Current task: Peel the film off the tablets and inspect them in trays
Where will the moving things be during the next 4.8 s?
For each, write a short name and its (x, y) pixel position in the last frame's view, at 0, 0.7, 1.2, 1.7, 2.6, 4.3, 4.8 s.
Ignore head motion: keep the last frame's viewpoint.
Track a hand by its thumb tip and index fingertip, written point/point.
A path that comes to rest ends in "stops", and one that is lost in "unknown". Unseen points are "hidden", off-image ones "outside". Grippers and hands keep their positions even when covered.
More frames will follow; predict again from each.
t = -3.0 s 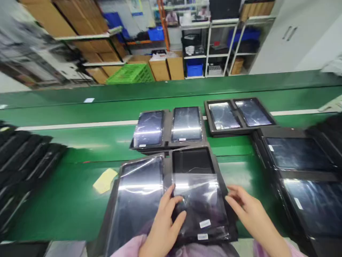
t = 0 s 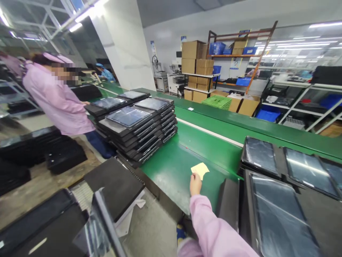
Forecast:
film-covered tablet with white label: hidden hidden (137, 184) (148, 186) (141, 187) hidden hidden
right hand: (191, 175)/(192, 175) (196, 171)/(196, 171) (196, 168)/(196, 169) (159, 168)/(156, 173) (157, 183)/(151, 182) (141, 252)/(145, 244) outside

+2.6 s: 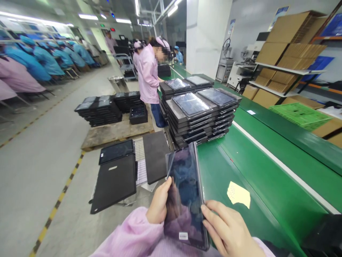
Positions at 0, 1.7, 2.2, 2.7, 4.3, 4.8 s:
right hand: (210, 220)/(202, 209) (161, 244)/(165, 237) outside unknown

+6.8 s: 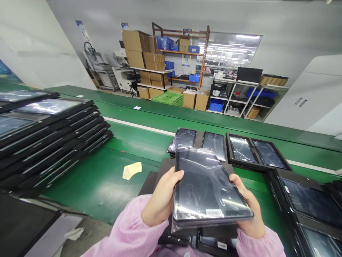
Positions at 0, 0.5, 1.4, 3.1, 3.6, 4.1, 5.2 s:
film-covered tablet with white label: (207, 186) (202, 190) (260, 201) hidden (133, 158) (144, 143) (147, 150)
black foam tray: (167, 168) (167, 168) (167, 168) hidden (156, 145) (149, 139) (151, 143)
left hand: (188, 170)/(187, 170) (199, 182)/(198, 170) (199, 175)/(197, 191) unknown
right hand: (235, 187)/(231, 179) (210, 176)/(205, 171) (227, 182)/(220, 191) unknown

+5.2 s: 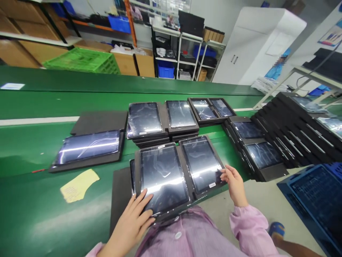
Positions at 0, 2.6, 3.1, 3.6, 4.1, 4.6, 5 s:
clear protective film sheet: (162, 178) hidden hidden hidden (172, 182) (181, 181) (170, 177)

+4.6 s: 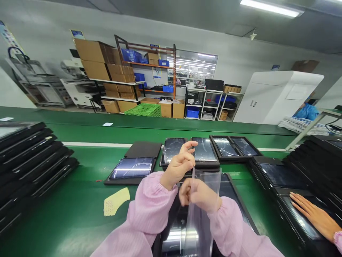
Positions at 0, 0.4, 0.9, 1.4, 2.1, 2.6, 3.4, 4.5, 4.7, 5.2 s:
clear protective film sheet: (202, 211) (190, 209) (183, 210) (184, 209) (184, 209) (184, 209) (184, 209) (181, 213) stops
left hand: (193, 160)/(192, 166) (169, 174)/(175, 169) (168, 188)/(166, 177) (167, 187)/(170, 183) (167, 185)/(170, 180) (167, 185)/(170, 181) (166, 185)/(171, 181) (176, 217)/(178, 195) (176, 245)/(176, 220) (164, 237)/(158, 254)
right hand: (188, 199)/(183, 192) (202, 179)/(202, 177) (196, 193)/(194, 183) (196, 190)/(193, 183) (196, 189)/(194, 182) (196, 189)/(194, 182) (195, 188)/(193, 181) (194, 211)/(194, 193) (200, 233)/(198, 212) (200, 239)/(198, 234)

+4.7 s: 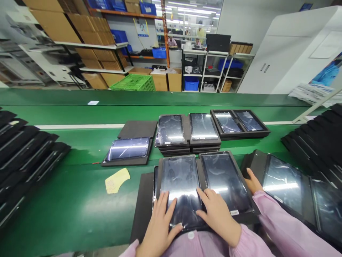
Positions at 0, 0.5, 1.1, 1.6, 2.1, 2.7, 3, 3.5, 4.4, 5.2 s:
clear protective film sheet: (181, 191) (182, 192) (181, 191) (180, 192) (181, 182) (181, 188) (181, 189) (180, 188) (181, 193) (185, 188)
left hand: (176, 219)/(175, 199) (163, 216)/(158, 229) (165, 216)/(158, 229) (167, 219)/(164, 224) (159, 212)/(157, 216) (163, 221)/(161, 225) (163, 221)/(161, 226) (162, 221)/(160, 225) (166, 198)/(171, 192) (180, 165)/(167, 160)
right hand: (200, 209)/(197, 190) (200, 216)/(197, 210) (209, 210)/(205, 208) (199, 206)/(205, 208) (203, 205)/(202, 208) (204, 216)/(199, 214) (205, 216)/(199, 213) (205, 217)/(198, 213) (199, 198)/(194, 193) (208, 159)/(208, 152)

